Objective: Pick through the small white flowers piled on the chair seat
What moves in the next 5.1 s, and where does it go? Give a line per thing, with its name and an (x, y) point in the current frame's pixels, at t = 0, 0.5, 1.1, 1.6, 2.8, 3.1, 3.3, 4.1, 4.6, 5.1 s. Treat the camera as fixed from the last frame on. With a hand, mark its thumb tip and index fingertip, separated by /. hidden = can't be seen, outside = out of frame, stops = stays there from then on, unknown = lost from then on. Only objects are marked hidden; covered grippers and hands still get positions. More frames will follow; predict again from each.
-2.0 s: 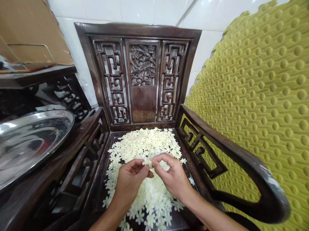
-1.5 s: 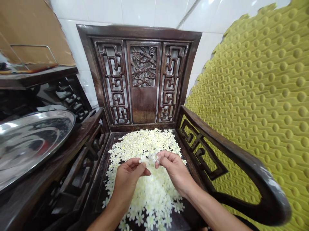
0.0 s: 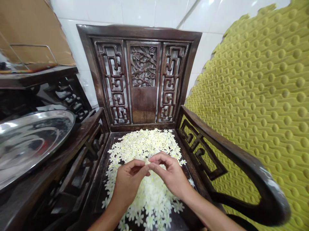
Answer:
small white flower: (148, 164) (148, 162) (148, 162) (148, 163) (151, 162) (151, 162) (151, 162) (151, 161) (153, 157) (149, 164)
right hand: (150, 163)/(149, 163) (152, 162)/(148, 161) (152, 164)/(148, 161) (150, 165)/(149, 165) (153, 161)/(150, 160) (153, 160)/(150, 162) (153, 160)/(150, 162) (153, 159)/(151, 160) (154, 157)/(153, 158) (151, 162)/(148, 163)

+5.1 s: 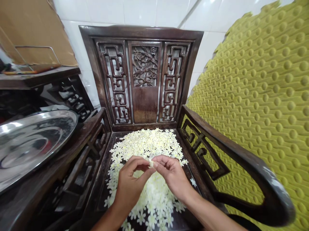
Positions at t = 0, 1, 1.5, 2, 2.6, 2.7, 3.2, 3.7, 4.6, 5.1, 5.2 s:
left hand: (153, 168)/(151, 166) (149, 165)/(150, 166) (150, 166)/(151, 168) (149, 165)/(150, 165) (153, 166)/(151, 164) (153, 167)/(151, 164) (153, 165)/(150, 163) (152, 165)/(150, 164) (147, 160)/(144, 161) (152, 165)/(150, 166) (153, 166)/(150, 166)
right hand: (153, 161)/(150, 163) (152, 163)/(152, 164) (156, 163)/(154, 165) (153, 163)/(152, 164) (156, 163)/(154, 168) (156, 163)/(154, 170) (155, 163)/(153, 170) (158, 161)/(156, 169) (154, 162)/(159, 168) (156, 161)/(154, 167) (156, 161)/(154, 167)

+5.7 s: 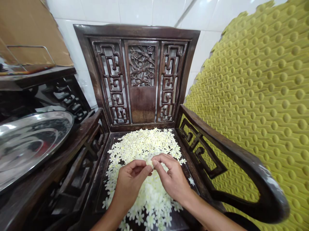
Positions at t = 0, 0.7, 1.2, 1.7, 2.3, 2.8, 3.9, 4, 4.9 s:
left hand: (152, 166)/(149, 167) (150, 166)/(147, 167) (149, 164)/(146, 166) (151, 166)/(148, 166) (149, 165)/(148, 165) (145, 160)/(142, 163) (145, 161)/(144, 162) (147, 163)/(147, 166) (151, 167)/(149, 166)
right hand: (155, 161)/(152, 169) (152, 161)/(151, 167) (152, 161)/(151, 167) (154, 161)/(153, 168) (153, 160)/(152, 166) (157, 156)/(156, 161) (155, 158)/(155, 155) (150, 164)/(150, 163) (152, 161)/(150, 166)

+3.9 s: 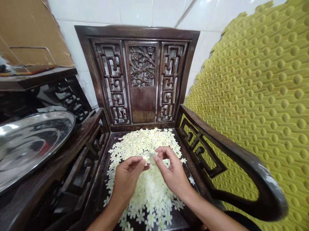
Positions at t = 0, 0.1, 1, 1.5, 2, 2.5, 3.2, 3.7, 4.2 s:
small white flower: (146, 158) (147, 161) (150, 161) (150, 163) (148, 161) (150, 162) (147, 161) stops
left hand: (146, 160)/(145, 161) (148, 162)/(147, 164) (152, 166)/(149, 165) (152, 167)/(151, 165) (150, 165)/(148, 164) (152, 166)/(150, 164) (147, 161)/(145, 164) (148, 163)/(145, 164) (148, 163)/(146, 164)
right hand: (156, 157)/(155, 154) (151, 163)/(150, 162) (153, 160)/(151, 165) (154, 162)/(152, 165) (153, 164)/(150, 166) (155, 163)/(153, 168) (155, 160)/(153, 164) (152, 163)/(151, 163) (159, 158)/(157, 161)

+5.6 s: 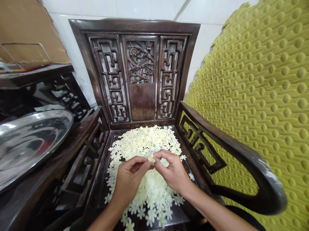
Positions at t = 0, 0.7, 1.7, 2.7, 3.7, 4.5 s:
left hand: (150, 163)/(150, 164) (148, 161)/(146, 164) (145, 158)/(145, 159) (149, 161)/(149, 163) (151, 164)/(151, 162) (148, 162)/(149, 165)
right hand: (155, 159)/(153, 163) (153, 158)/(152, 166) (157, 153)/(157, 159) (154, 159)/(153, 162) (154, 159)/(152, 162) (152, 162)/(149, 163)

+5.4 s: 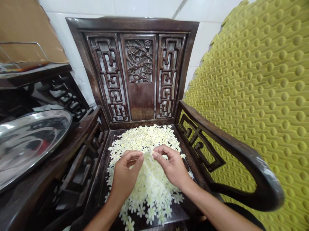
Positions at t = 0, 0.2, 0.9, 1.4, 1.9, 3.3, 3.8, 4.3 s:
left hand: (144, 157)/(144, 155) (149, 162)/(150, 159) (146, 161)/(147, 164) (147, 161)/(146, 166) (142, 157)/(144, 163) (147, 158)/(148, 163) (148, 160)/(148, 161) (148, 160)/(149, 159)
right hand: (154, 153)/(153, 155) (151, 157)/(150, 160) (148, 161)/(147, 160) (149, 158)/(148, 161) (156, 149)/(157, 155) (150, 158)/(148, 158) (152, 156)/(150, 159) (152, 155)/(151, 159)

